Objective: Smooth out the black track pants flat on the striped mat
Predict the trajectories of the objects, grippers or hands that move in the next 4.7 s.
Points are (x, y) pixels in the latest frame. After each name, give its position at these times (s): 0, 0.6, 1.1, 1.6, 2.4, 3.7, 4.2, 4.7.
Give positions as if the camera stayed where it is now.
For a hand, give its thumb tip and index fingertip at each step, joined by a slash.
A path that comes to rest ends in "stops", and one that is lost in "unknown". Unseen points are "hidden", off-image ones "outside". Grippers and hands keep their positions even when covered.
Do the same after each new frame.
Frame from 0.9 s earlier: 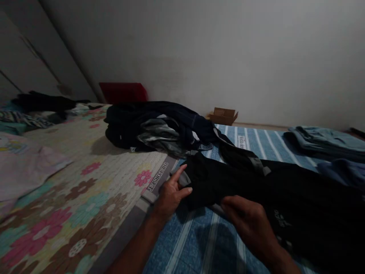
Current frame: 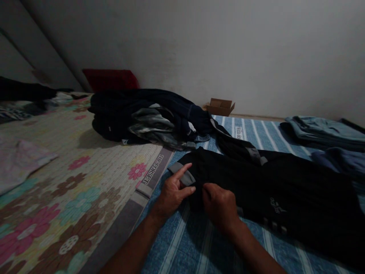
black track pants: (271, 186) (271, 186) (272, 188) (265, 187) (253, 198) (254, 196) (248, 191) (242, 189)
left hand: (197, 188)/(191, 165) (192, 184)/(188, 164) (185, 183)/(185, 164) (147, 147)/(135, 140) (150, 183)/(148, 177) (156, 202)/(154, 210) unknown
right hand: (207, 189)/(203, 196) (178, 266)/outside (195, 234)/(191, 243) (227, 203)/(218, 202) (233, 236)/(221, 242) (229, 235)/(220, 237) (223, 234)/(223, 232) (337, 196)/(341, 196)

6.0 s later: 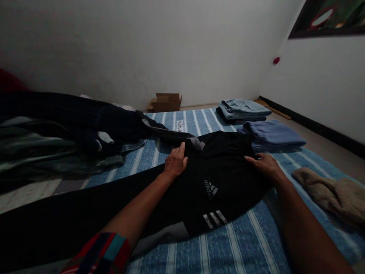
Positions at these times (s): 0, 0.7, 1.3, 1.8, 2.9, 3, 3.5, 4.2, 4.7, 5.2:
black track pants: (191, 183) (196, 187) (197, 186) (200, 184) (193, 194) (193, 194) (192, 193) (194, 192) (193, 193) (196, 192)
left hand: (186, 158)/(184, 143) (179, 223)/(181, 195) (183, 252)/(188, 205) unknown
right hand: (245, 157)/(252, 161) (257, 165)/(265, 167) (259, 166)/(267, 170) (267, 173)/(276, 177) (219, 244)/(201, 236) (217, 242)/(200, 234) (208, 234)/(197, 232) (204, 255)/(196, 254) (208, 252)/(203, 254) (207, 247)/(203, 250)

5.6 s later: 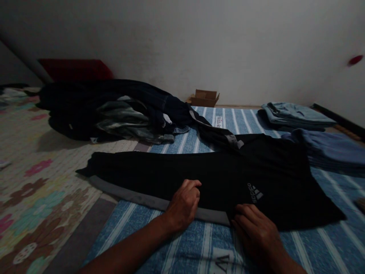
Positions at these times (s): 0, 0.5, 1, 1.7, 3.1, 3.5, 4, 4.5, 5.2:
black track pants: (233, 174) (230, 173) (230, 170) (225, 169) (222, 166) (226, 163) (226, 164) (227, 163) (228, 166)
right hand: (238, 220)/(233, 221) (238, 217)/(233, 221) (252, 209)/(245, 209) (266, 193)/(277, 178) (262, 132)/(265, 130) (269, 127)/(270, 127) (304, 171)/(312, 173) (309, 183)/(313, 189) (282, 218)/(266, 205)

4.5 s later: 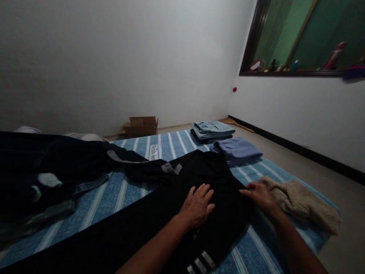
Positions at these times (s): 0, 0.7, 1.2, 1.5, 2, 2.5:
black track pants: (170, 209) (170, 214) (170, 218) (169, 221) (165, 220) (172, 217)
left hand: (214, 205)/(214, 192) (222, 219)/(217, 195) (222, 217)/(217, 195) (215, 217)/(210, 196) (199, 222)/(203, 209) (125, 161)/(123, 164)
right hand: (239, 190)/(244, 194) (232, 249)/(216, 243) (235, 241)/(222, 245) (219, 232)/(215, 239) (187, 199)/(182, 202) (185, 201)/(181, 205)

